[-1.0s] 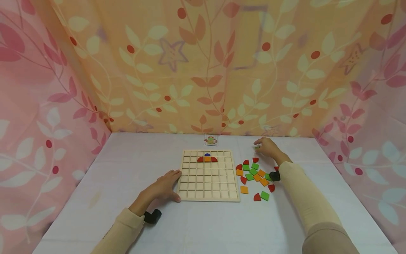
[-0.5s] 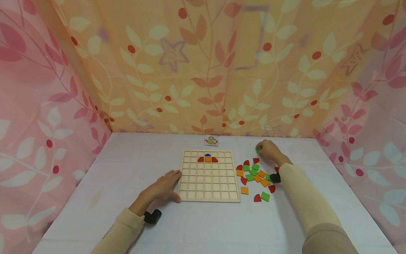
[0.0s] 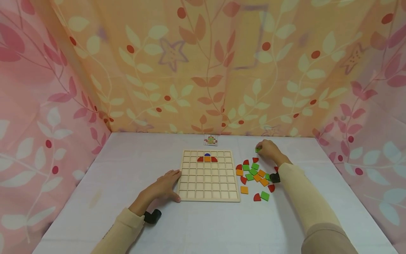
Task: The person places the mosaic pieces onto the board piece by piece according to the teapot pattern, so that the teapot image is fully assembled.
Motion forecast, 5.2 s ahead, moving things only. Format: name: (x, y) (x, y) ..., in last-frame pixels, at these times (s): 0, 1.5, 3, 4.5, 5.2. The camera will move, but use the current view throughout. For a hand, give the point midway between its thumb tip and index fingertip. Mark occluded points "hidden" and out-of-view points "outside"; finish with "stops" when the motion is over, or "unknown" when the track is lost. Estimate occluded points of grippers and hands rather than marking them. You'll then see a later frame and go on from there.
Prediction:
green square tile: (258, 150) (246, 149) (228, 148) (207, 155) (202, 160)
right hand: (258, 152) (246, 151) (227, 150) (203, 159) (200, 162)

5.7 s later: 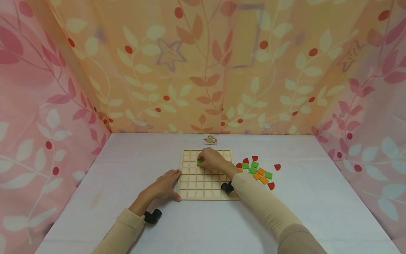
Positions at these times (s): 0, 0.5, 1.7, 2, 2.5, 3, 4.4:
right hand: (198, 164) (198, 165) (215, 160) (226, 159) (240, 159) (250, 163) (256, 167)

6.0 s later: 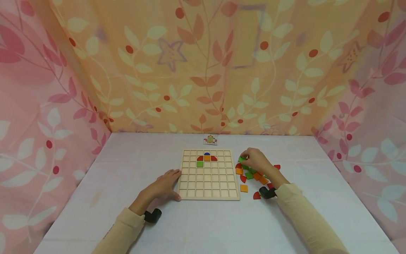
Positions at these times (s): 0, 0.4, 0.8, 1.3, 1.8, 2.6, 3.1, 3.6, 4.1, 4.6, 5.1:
green square tile: (241, 160) (228, 159) (216, 159) (208, 162) stops
right hand: (240, 161) (227, 160) (214, 161) (207, 165) (208, 166) (217, 163) (233, 163) (243, 168) (247, 170) stops

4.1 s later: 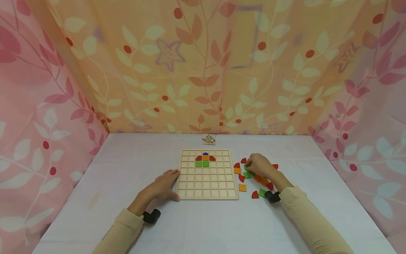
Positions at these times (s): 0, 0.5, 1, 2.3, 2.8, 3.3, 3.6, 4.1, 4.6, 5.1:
green square tile: (247, 167) (247, 167) (247, 167) (228, 159) (217, 159) (212, 163) stops
right hand: (245, 170) (246, 169) (246, 169) (227, 161) (215, 163) (211, 165) (211, 165) (213, 165) (231, 162) (249, 166)

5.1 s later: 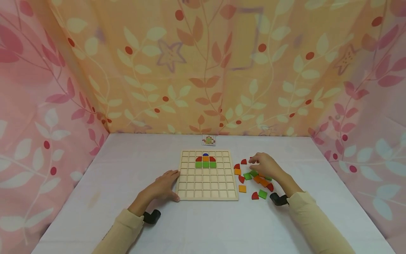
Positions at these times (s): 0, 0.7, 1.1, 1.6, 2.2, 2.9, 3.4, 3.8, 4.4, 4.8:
orange square tile: hidden (261, 173) (261, 173) (261, 173) (250, 168) (218, 164) (206, 167) (199, 170) stops
right hand: (249, 167) (260, 176) (260, 176) (260, 176) (248, 170) (215, 166) (203, 169) (197, 172) stops

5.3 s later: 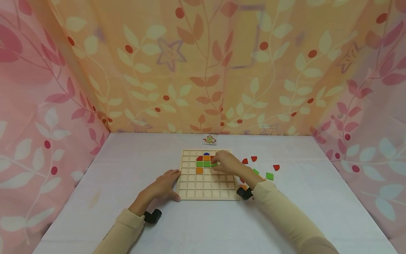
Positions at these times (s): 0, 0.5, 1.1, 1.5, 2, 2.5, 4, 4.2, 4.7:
green square tile: (249, 176) (249, 176) (249, 176) (249, 175) (249, 175) (249, 175) (222, 165) (216, 165) (208, 170)
right hand: (211, 169) (228, 166) (243, 175) (246, 179) (246, 179) (247, 178) (221, 167) (215, 168) (206, 171)

